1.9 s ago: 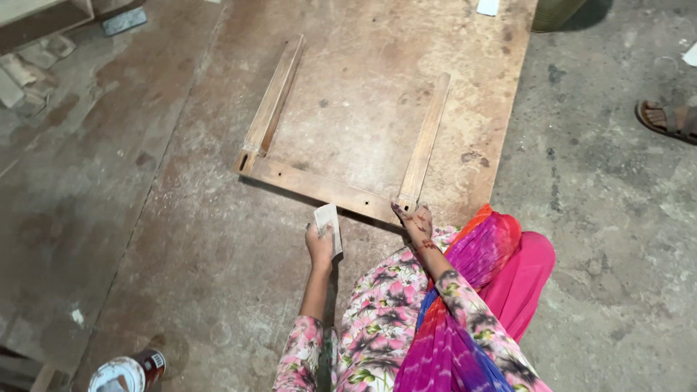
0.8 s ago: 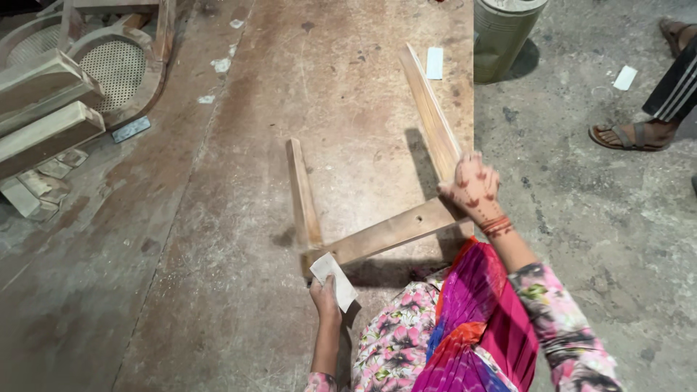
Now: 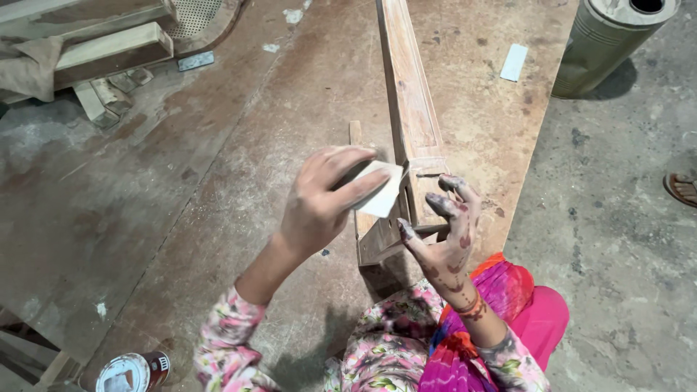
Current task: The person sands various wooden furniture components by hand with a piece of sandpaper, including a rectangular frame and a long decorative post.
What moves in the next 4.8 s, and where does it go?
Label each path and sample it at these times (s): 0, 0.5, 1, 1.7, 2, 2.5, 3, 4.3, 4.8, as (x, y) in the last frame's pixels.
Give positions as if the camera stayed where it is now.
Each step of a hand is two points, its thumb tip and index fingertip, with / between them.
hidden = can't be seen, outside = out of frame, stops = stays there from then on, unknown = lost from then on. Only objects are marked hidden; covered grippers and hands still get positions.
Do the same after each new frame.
U-shaped wooden furniture frame: (399, 218) (399, 210) (397, 212) (394, 209) (388, 209) (385, 205) stops
white piece of sandpaper: (372, 187) (380, 178) (379, 178) (370, 179) (376, 173) (370, 175) (346, 188) (358, 171) (362, 175)
left hand: (364, 180)/(377, 171) (372, 181)/(409, 166) (364, 175)/(408, 168) (355, 179)/(395, 168) (360, 175)/(400, 165) (366, 166)/(391, 161) (349, 181)/(372, 168) (362, 173)/(387, 159) (358, 176)/(387, 164)
right hand: (401, 225)/(427, 193) (393, 230)/(420, 200) (390, 232)/(429, 205) (386, 233)/(426, 202) (382, 238)/(420, 204) (378, 238)/(418, 201) (377, 239)/(420, 198) (376, 241)/(416, 197) (367, 247)/(413, 196)

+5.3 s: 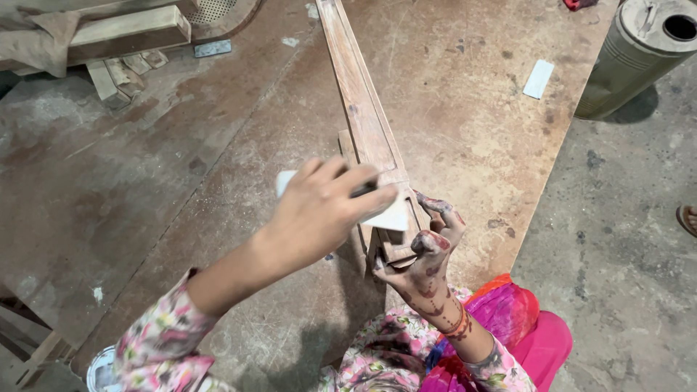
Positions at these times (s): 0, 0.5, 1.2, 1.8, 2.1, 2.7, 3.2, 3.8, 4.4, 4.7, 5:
U-shaped wooden furniture frame: (386, 229) (389, 218) (415, 182) (424, 180) (421, 181) (427, 185) stops
white piece of sandpaper: (357, 201) (294, 217) (250, 281) (344, 260) (360, 266) (362, 268) (386, 256) (384, 254) (366, 273) (366, 268) (382, 255)
left hand: (352, 203)/(387, 192) (300, 217)/(337, 207) (251, 273)/(241, 266) (351, 267)/(344, 247) (362, 274)/(370, 251) (372, 268)/(378, 251) (389, 270)/(384, 250) (387, 261)/(383, 245) (373, 273)/(376, 252) (366, 272)/(377, 251) (384, 270)/(381, 244)
right hand: (366, 262)/(420, 229) (376, 253)/(443, 206) (387, 253)/(364, 218) (398, 262)/(378, 253) (401, 278)/(394, 247) (395, 276)/(399, 250) (400, 277)/(401, 251) (397, 275)/(397, 251) (402, 281)/(403, 253) stops

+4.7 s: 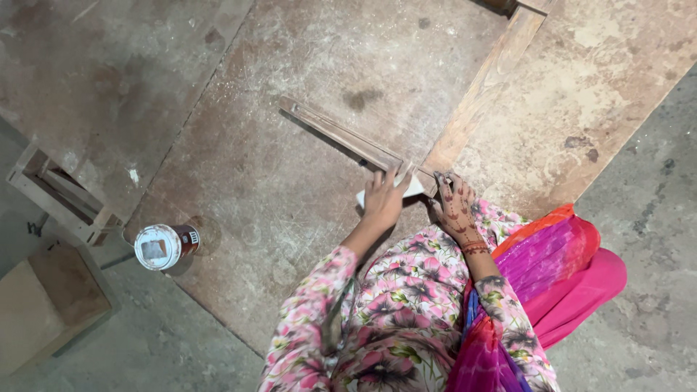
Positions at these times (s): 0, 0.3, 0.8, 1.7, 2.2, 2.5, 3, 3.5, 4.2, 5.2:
U-shaped wooden furniture frame: (482, 89) (478, 91) (471, 96) (515, 95) (527, 98) (523, 115) (532, 123) (527, 130) (528, 140) (529, 136)
white piece of sandpaper: (394, 191) (414, 178) (406, 190) (405, 170) (405, 169) (406, 167) (413, 161) (406, 168) (392, 180) (385, 195)
left hand: (395, 195)/(409, 173) (415, 194)/(414, 166) (403, 206)/(406, 177) (402, 176)/(409, 165) (398, 172)/(402, 168) (400, 172)/(403, 164) (404, 167)/(407, 160) (399, 174)/(402, 168) (389, 188)/(401, 166) (384, 201)/(396, 179)
right hand: (433, 204)/(440, 175) (434, 204)/(441, 175) (433, 206)/(439, 177) (427, 200)/(437, 174) (425, 199)/(437, 172) (423, 204)/(432, 177) (422, 206)/(432, 176) (422, 211)/(431, 177) (419, 212)/(431, 178) (425, 211)/(432, 179)

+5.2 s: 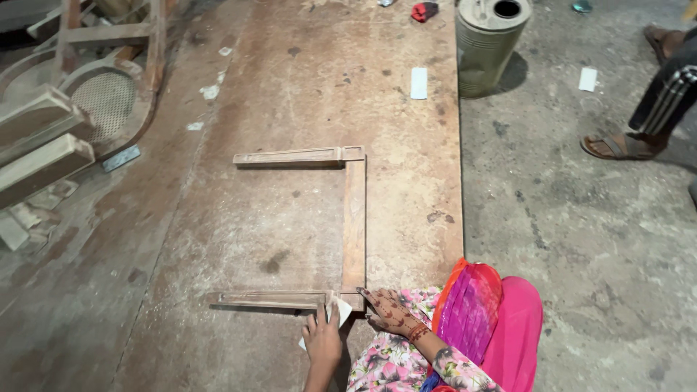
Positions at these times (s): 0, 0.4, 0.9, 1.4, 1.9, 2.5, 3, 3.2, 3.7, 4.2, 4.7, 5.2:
white piece of sandpaper: (329, 320) (335, 312) (335, 311) (330, 313) (330, 313) (332, 312) (335, 301) (332, 279) (325, 315) (326, 322) (323, 325) (318, 317)
left hand: (330, 326)/(333, 301) (340, 318)/(334, 293) (340, 311)/(333, 293) (335, 312)/(330, 290) (336, 308)/(331, 291) (333, 315)/(332, 294) (340, 299)/(342, 279) (339, 278)/(342, 261) (332, 311)/(336, 291) (332, 317)/(337, 298) (330, 320)/(335, 300) (328, 314)/(330, 293)
right hand: (369, 318)/(361, 287) (368, 316)/(363, 286) (369, 317)/(362, 287) (369, 316)/(362, 286) (368, 317)/(361, 287) (366, 291)/(359, 267) (383, 295)/(378, 279) (385, 288)/(380, 272) (382, 312)/(377, 297) (377, 311)/(373, 296) (375, 312)/(371, 298) (374, 319)/(369, 303)

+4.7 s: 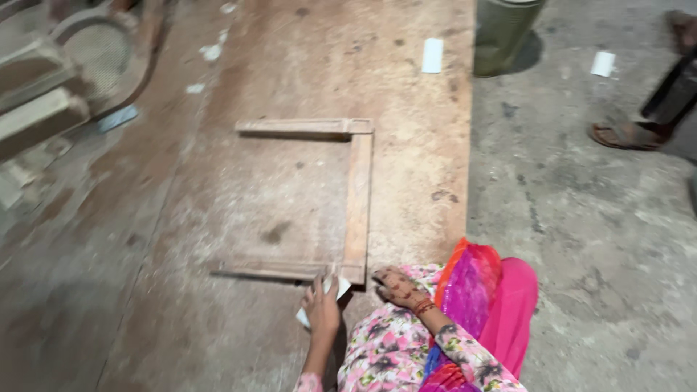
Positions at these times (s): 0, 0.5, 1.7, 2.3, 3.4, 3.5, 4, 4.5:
white piece of sandpaper: (323, 301) (319, 293) (316, 286) (317, 290) (315, 301) (315, 299) (317, 303) (315, 287)

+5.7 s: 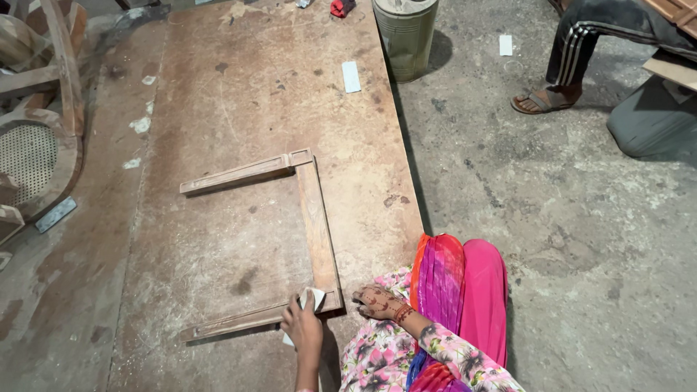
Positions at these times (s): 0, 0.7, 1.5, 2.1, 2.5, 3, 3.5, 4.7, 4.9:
white piece of sandpaper: (306, 310) (307, 313) (305, 312) (307, 316) (312, 304) (311, 310) (310, 320) (289, 316) (288, 314)
left hand: (310, 320)/(309, 293) (311, 318)/(309, 294) (310, 312)/(309, 292) (313, 319)/(311, 295) (319, 304)/(317, 285) (316, 310)/(317, 288) (316, 319)/(316, 299) (290, 332)/(286, 305) (285, 326)/(284, 301)
right hand: (358, 311)/(352, 297) (357, 310)/(351, 295) (358, 309)/(352, 296) (358, 310)/(353, 296) (369, 300)/(365, 291) (372, 308)/(367, 296) (370, 309)/(367, 298) (314, 225)/(344, 200) (317, 226)/(343, 201)

